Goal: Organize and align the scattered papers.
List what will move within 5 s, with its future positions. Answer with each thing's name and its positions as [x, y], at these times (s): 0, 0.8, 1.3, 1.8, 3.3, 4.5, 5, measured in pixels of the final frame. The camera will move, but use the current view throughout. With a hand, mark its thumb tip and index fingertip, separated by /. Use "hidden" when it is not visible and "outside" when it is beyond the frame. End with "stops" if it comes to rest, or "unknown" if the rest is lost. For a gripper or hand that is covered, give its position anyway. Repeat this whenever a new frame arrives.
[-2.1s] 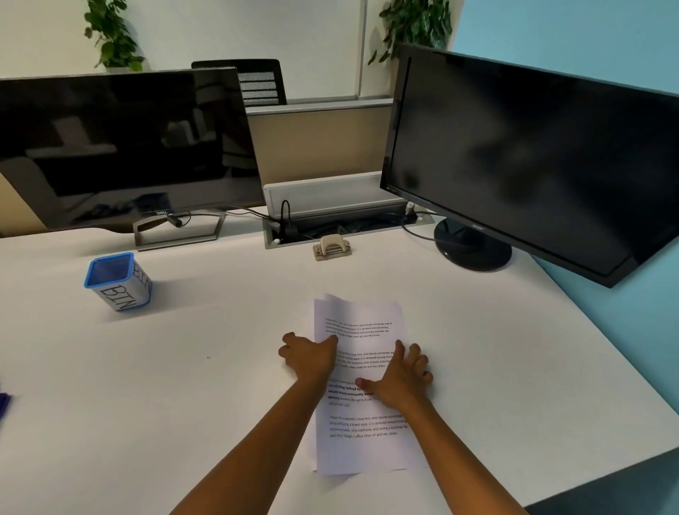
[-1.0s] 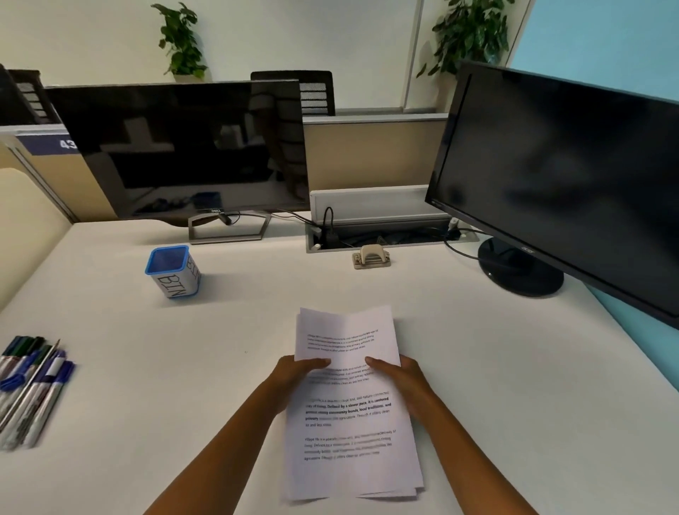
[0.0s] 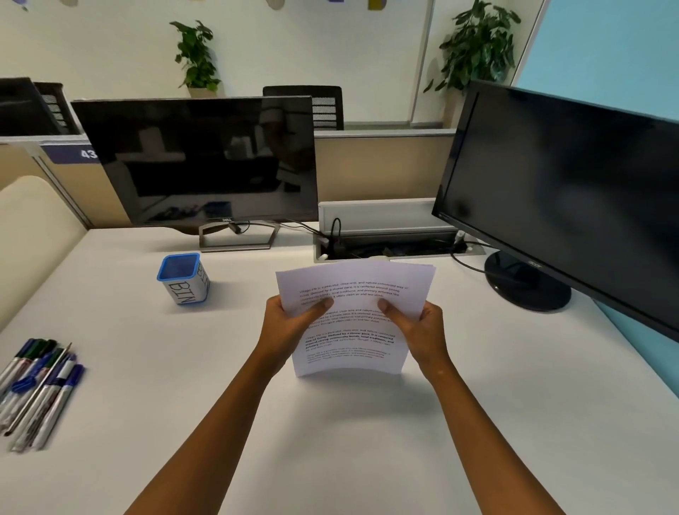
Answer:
stack of printed white papers: [353, 319] [352, 325] [353, 327] [325, 298] [351, 343] [354, 330] [339, 313]
left hand: [329, 304]/[324, 287] [331, 323]/[324, 302] [330, 342]/[324, 321] [325, 326]/[313, 308] [297, 344]/[293, 330] [256, 318]/[289, 327] [315, 314]/[316, 303]
right hand: [381, 302]/[386, 295] [375, 324]/[382, 312] [370, 348]/[378, 338] [377, 346]/[376, 333] [397, 348]/[404, 331] [392, 344]/[392, 324] [385, 324]/[381, 313]

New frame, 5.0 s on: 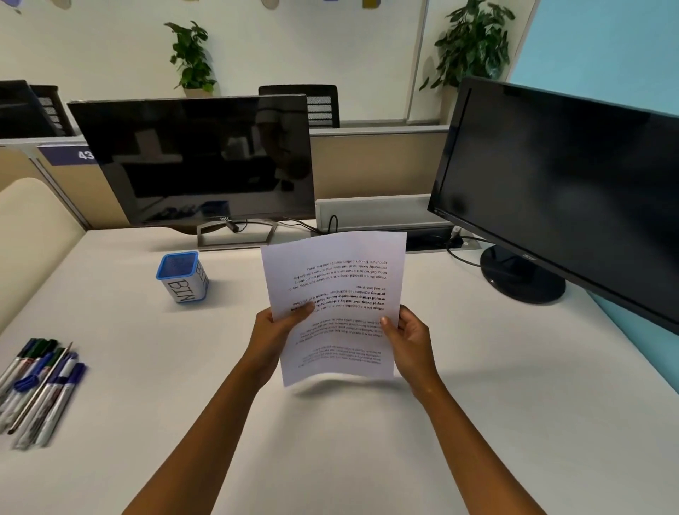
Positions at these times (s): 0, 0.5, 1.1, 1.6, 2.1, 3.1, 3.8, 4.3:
stack of printed white papers: [336, 307] [341, 318] [308, 299] [317, 319] [330, 346] [331, 338] [326, 331] [347, 360]
left hand: [313, 308]/[313, 297] [320, 326]/[314, 309] [305, 318]/[299, 299] [302, 335]/[291, 318] [278, 336]/[281, 329] [284, 354]/[279, 332] [306, 355]/[294, 346] [311, 380]/[300, 368]
right hand: [381, 317]/[377, 306] [381, 330]/[379, 317] [384, 338]/[394, 324] [377, 343]/[377, 328] [397, 339]/[393, 331] [393, 347]/[390, 334] [368, 342]/[376, 336] [382, 358]/[386, 348]

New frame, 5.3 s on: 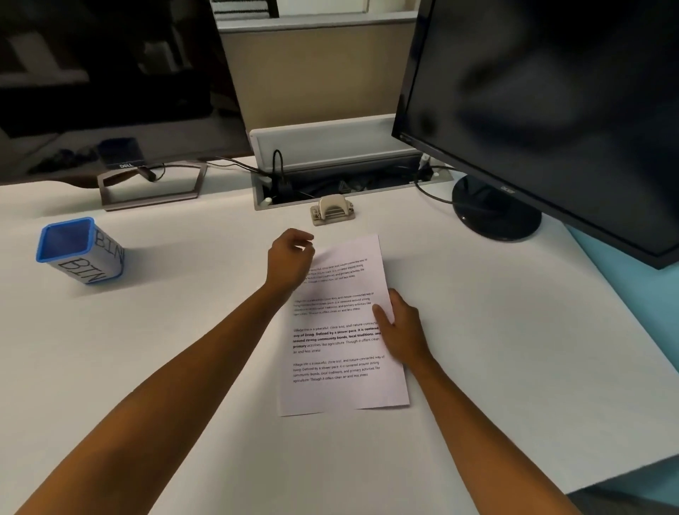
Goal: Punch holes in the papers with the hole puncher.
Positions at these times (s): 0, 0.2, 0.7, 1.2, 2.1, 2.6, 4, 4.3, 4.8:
stack of printed white papers: [339, 326] [339, 325] [340, 327] [338, 326] [338, 324] [323, 337] [305, 348] stops
gray metal hole puncher: [332, 209] [332, 209] [338, 210] [299, 220] [241, 345] [240, 354] stops
left hand: [309, 247]/[311, 238] [329, 224]/[324, 212] [336, 216]/[327, 195] [304, 223]/[287, 221] [238, 337]/[222, 348] [223, 337]/[222, 355] [223, 353]/[224, 366] [222, 352]/[225, 346] [225, 347]/[231, 340]
right hand: [377, 305]/[377, 291] [376, 304]/[375, 292] [376, 305]/[374, 294] [375, 304]/[374, 291] [374, 308]/[372, 296] [358, 317]/[353, 306] [337, 319]/[334, 308] stops

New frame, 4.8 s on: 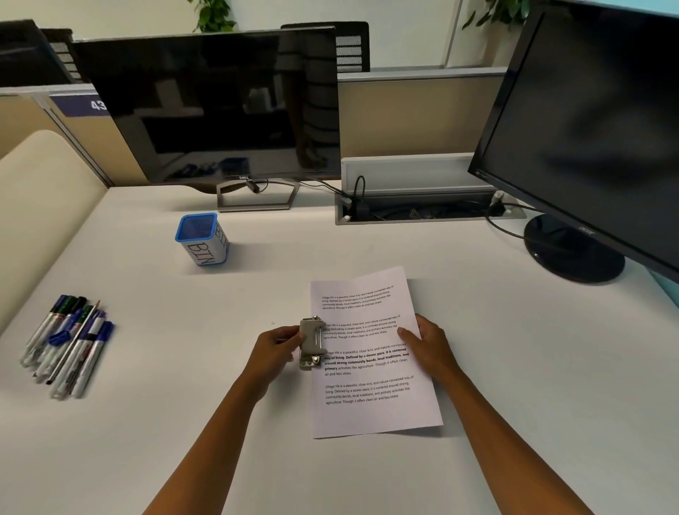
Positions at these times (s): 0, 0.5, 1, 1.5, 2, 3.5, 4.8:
stack of printed white papers: [369, 351] [360, 349] [351, 345] [352, 344] [352, 344] [368, 342] [369, 287]
gray metal hole puncher: [312, 342] [306, 330] [303, 321] [301, 316] [303, 308] [282, 341] [282, 341]
left hand: [303, 332]/[308, 327] [292, 294]/[270, 290] [292, 286]/[265, 287] [296, 288]/[269, 284] [295, 291]/[269, 283] [257, 278]/[250, 278] [347, 292]/[338, 272]
right hand: [402, 330]/[399, 319] [398, 331]/[394, 320] [389, 325]/[383, 314] [389, 326]/[385, 316] [388, 326]/[384, 314] [412, 330]/[408, 317] [410, 285]/[412, 272]

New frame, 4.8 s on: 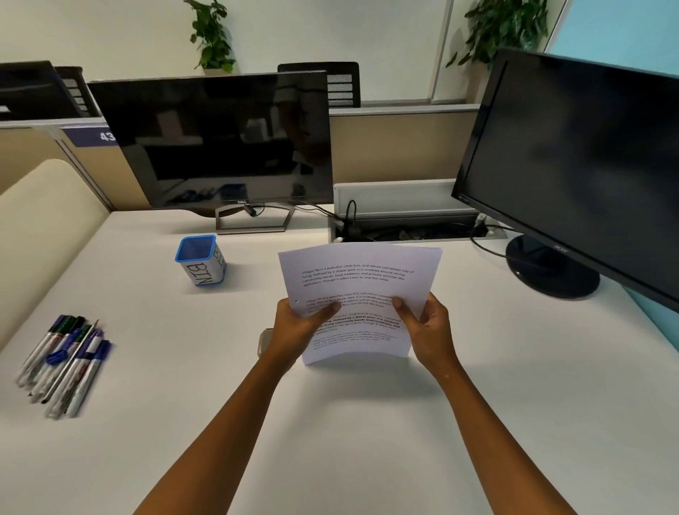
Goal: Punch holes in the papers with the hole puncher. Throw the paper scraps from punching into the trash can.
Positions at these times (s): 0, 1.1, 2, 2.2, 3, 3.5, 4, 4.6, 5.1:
stack of printed white papers: [359, 302] [338, 295] [369, 294] [368, 312] [387, 314] [465, 330] [537, 359] [536, 363] [534, 366]
left hand: [338, 307]/[330, 288] [333, 309]/[322, 295] [318, 299]/[314, 285] [319, 308]/[317, 298] [339, 314]/[335, 305] [366, 324]/[361, 303] [399, 368]/[371, 319] [404, 374]/[372, 318] [405, 375]/[372, 319]
right hand: [397, 299]/[399, 287] [388, 315]/[395, 302] [428, 306]/[429, 295] [426, 318]/[429, 307] [445, 327]/[443, 320] [505, 366]/[506, 361] [570, 404]/[576, 407] [571, 412]/[597, 424] [562, 408]/[617, 433]

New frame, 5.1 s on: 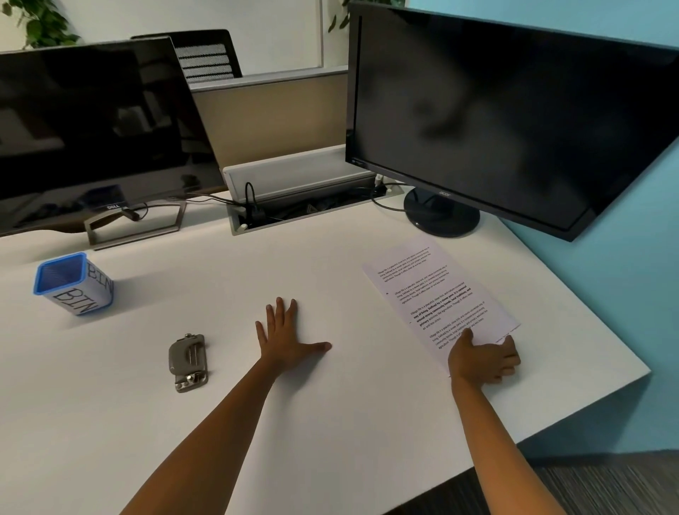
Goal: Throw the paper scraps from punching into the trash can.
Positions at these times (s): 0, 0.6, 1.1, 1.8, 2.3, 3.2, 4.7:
gray metal hole puncher: [189, 362] [189, 362] [178, 352] [144, 359] [142, 367] [126, 371] [125, 383]
left hand: [331, 344]/[290, 299] [313, 354]/[287, 316] [196, 347]/[183, 340] [140, 358]/[146, 358] [140, 362]/[146, 357] [131, 371]/[117, 364] [192, 381]/[196, 382]
right hand: [464, 331]/[504, 337] [358, 317]/[372, 295] [317, 326]/[327, 303] [316, 327]/[326, 304] [316, 328]/[325, 306] [316, 329]/[325, 306] [307, 326]/[309, 310]

